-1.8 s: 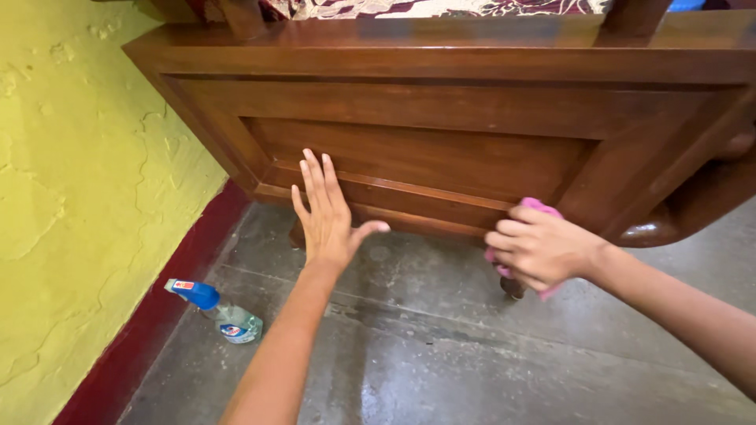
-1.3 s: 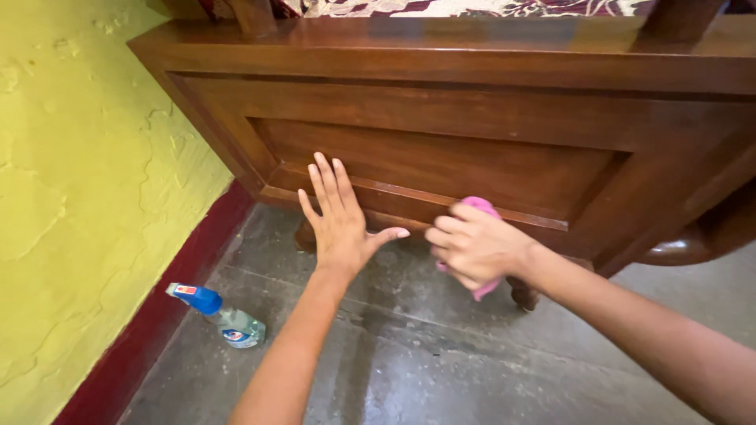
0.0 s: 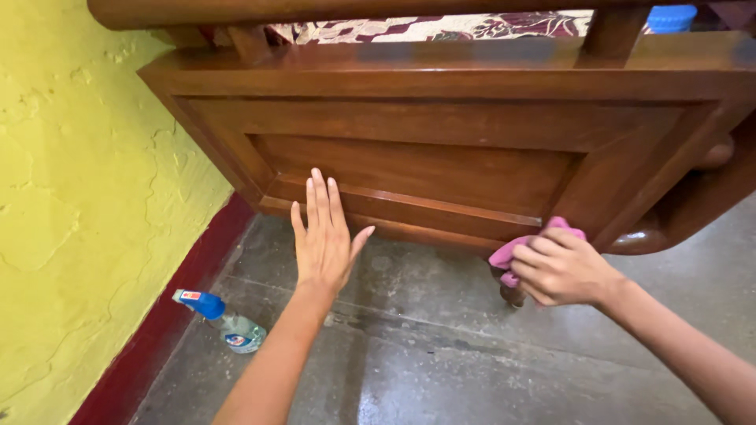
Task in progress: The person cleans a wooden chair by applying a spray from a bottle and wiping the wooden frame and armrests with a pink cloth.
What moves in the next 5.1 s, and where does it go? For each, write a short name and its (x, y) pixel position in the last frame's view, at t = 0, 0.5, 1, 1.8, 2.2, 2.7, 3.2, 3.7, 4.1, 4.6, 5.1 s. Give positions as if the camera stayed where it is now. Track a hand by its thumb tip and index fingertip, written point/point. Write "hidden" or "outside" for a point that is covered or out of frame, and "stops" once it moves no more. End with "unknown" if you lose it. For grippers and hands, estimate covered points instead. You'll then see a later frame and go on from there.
pink cloth: (534, 251) (570, 261) (656, 129) (649, 142) (576, 251) (635, 165) (606, 189) (568, 252) (639, 145) (611, 190) outside
left hand: (371, 227)/(328, 179) (474, 214)/(480, 167) (472, 193)/(478, 145) (504, 186)/(497, 125) (503, 186)/(498, 125) (500, 184)/(501, 127) (501, 182)/(500, 124) (500, 183)/(503, 124) (501, 182)/(503, 125) (500, 180)/(502, 124) (499, 178)/(495, 122)
right hand: (520, 278)/(522, 267) (542, 271)/(548, 254) (633, 147)/(658, 129) (656, 159)/(664, 147) (563, 258)/(572, 249) (638, 164)/(652, 166) (608, 189)/(622, 190) (552, 256)/(562, 253) (650, 148)/(652, 144) (607, 197)/(605, 180) outside

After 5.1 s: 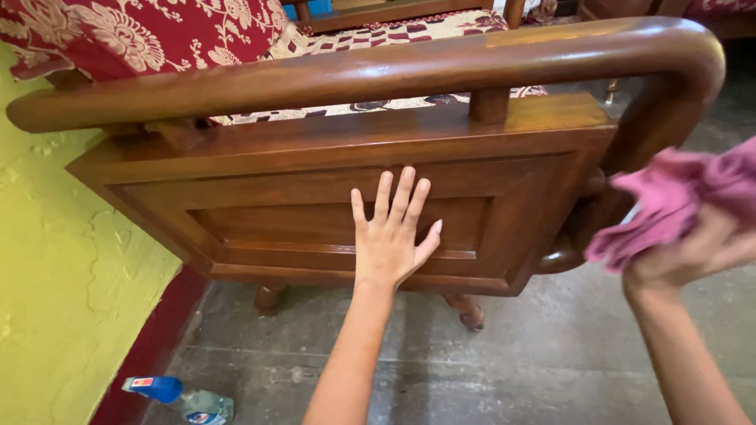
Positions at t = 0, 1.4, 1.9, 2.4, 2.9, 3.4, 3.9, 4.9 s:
pink cloth: (671, 201) (620, 225) (677, 129) (616, 237) (658, 167) (674, 163) (603, 254) (634, 221)
left hand: (437, 223)/(423, 178) (612, 170)/(579, 110) (616, 155)/(594, 116) (619, 156)/(591, 118) (614, 157)/(590, 116) (623, 154)/(600, 111) stops
right hand: (701, 203)/(685, 182) (666, 197)/(628, 165) (746, 83)/(681, 69) (642, 197)/(598, 180) (715, 132)/(657, 104) (714, 115)/(660, 97) (647, 217)/(607, 194) (678, 174)/(622, 158)

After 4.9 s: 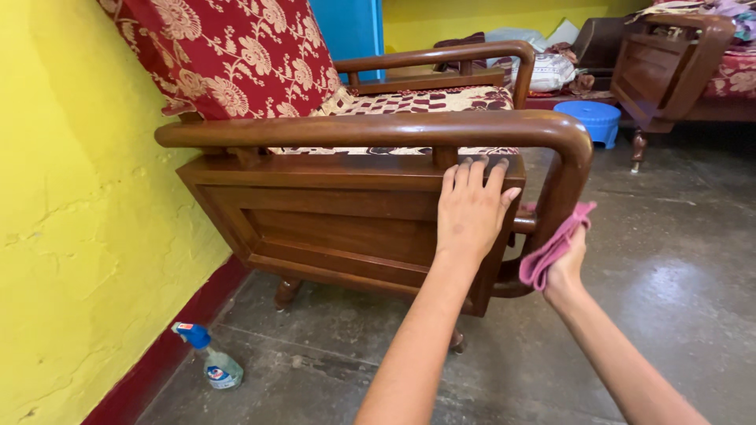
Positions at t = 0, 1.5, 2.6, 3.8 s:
pink cloth: (555, 246) (295, 252) (265, 261) (457, 94)
spray bottle with blue nozzle: (215, 360) (215, 360) (203, 360) (348, 62)
left hand: (514, 190)/(500, 159) (189, 333)/(135, 313) (197, 318)/(172, 326) outside
right hand: (584, 212)/(548, 198) (281, 271)/(270, 261) (268, 296)/(223, 282) (449, 62)/(449, 45)

